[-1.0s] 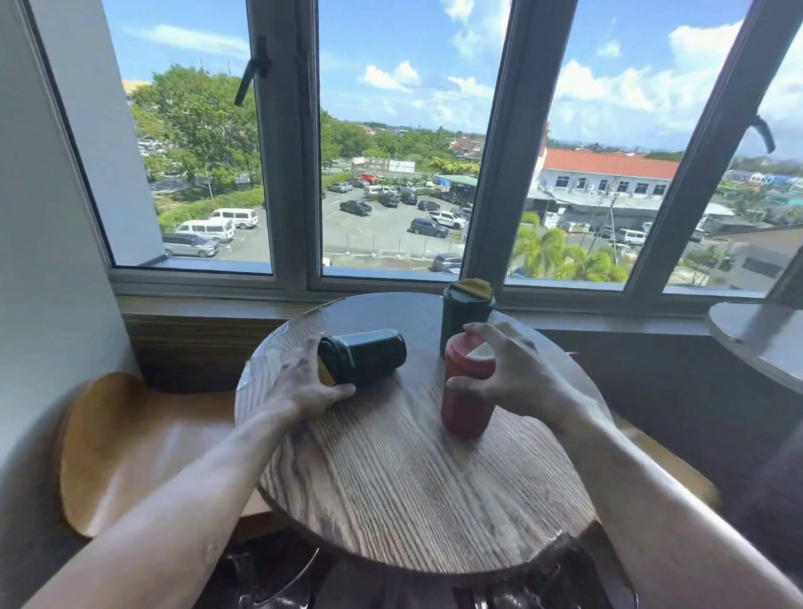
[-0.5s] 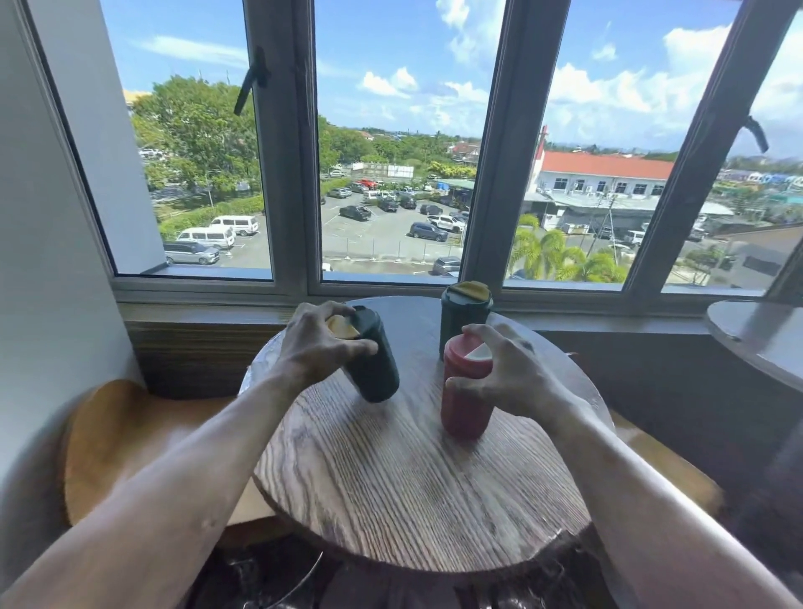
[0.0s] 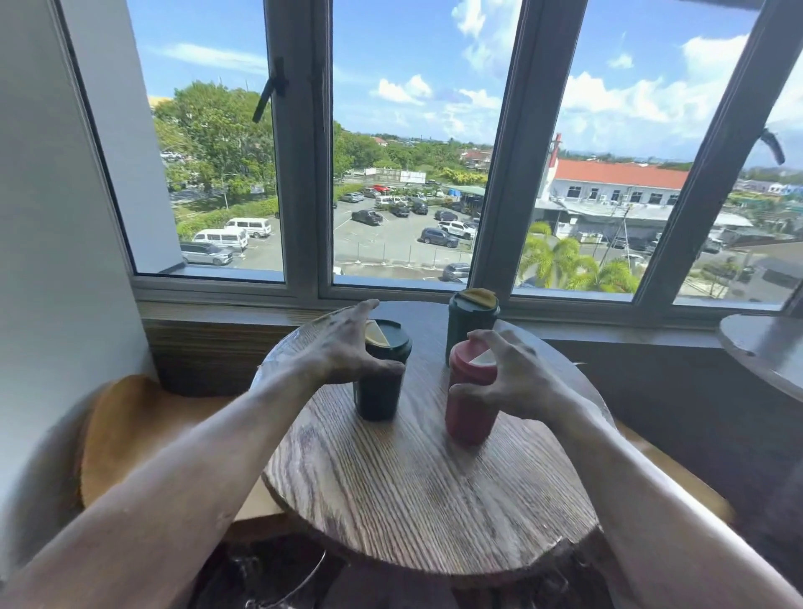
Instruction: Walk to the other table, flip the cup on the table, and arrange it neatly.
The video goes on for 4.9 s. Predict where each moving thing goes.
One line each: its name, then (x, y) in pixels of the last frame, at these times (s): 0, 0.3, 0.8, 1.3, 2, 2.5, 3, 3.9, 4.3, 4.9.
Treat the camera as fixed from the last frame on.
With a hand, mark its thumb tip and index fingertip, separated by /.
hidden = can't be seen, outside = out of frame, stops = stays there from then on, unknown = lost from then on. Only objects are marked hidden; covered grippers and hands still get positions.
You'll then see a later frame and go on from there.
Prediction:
dark green cup with yellow lid flap: (380, 370) (383, 370) (409, 361) (398, 358) stops
dark green cup with yellow lid flap: (470, 323) (470, 323) (470, 323) (470, 323) (470, 323) (469, 323) (466, 326) (457, 329) (456, 327) (449, 319)
left hand: (406, 370)/(378, 299) (405, 367)/(373, 302) (431, 361)/(403, 312) (429, 359)/(404, 305) (430, 336)/(403, 276) (411, 361)/(407, 302) (411, 361)/(409, 303) (411, 363)/(410, 302) (415, 360)/(410, 307) (421, 359)/(410, 305)
right hand: (451, 389)/(465, 337) (459, 389)/(478, 327) (447, 377)/(469, 330) (439, 374)/(474, 328) (461, 301)/(495, 289) (449, 298)/(479, 280) (436, 304)/(457, 301) (451, 290)/(455, 291) (455, 312)/(465, 298) (450, 363)/(468, 333)

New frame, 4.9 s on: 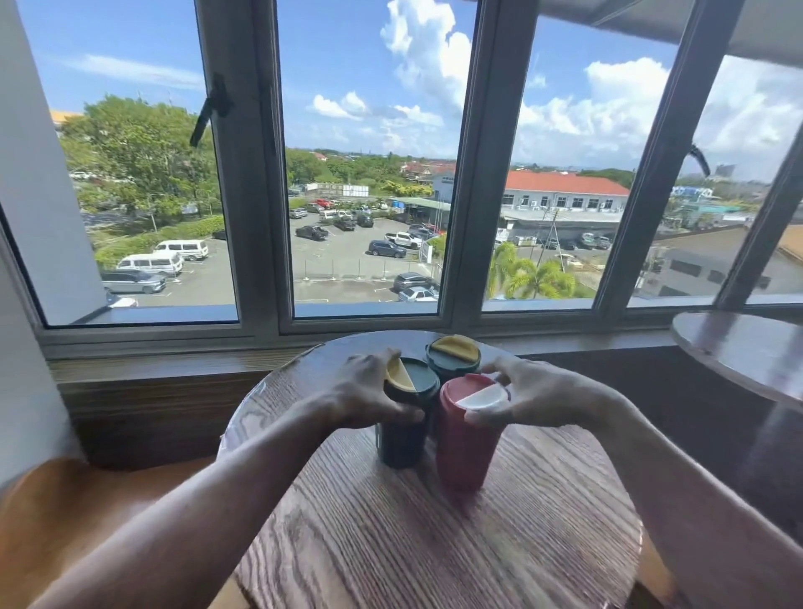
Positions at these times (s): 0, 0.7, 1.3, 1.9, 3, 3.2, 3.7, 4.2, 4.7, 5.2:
left hand: (425, 414)/(401, 348) (414, 411)/(397, 349) (417, 407)/(397, 341) (417, 406)/(397, 341) (413, 403)/(400, 343) (422, 406)/(403, 340) (413, 398)/(398, 334) (397, 397)/(378, 350) (399, 427)/(362, 366) (416, 410)/(393, 342)
right hand: (464, 421)/(471, 377) (458, 437)/(463, 372) (462, 426)/(470, 373) (453, 411)/(463, 362) (453, 410)/(460, 372) (451, 410)/(460, 372) (448, 402)/(455, 369) (448, 400)/(463, 361) (443, 416)/(458, 375) (457, 427)/(483, 374)

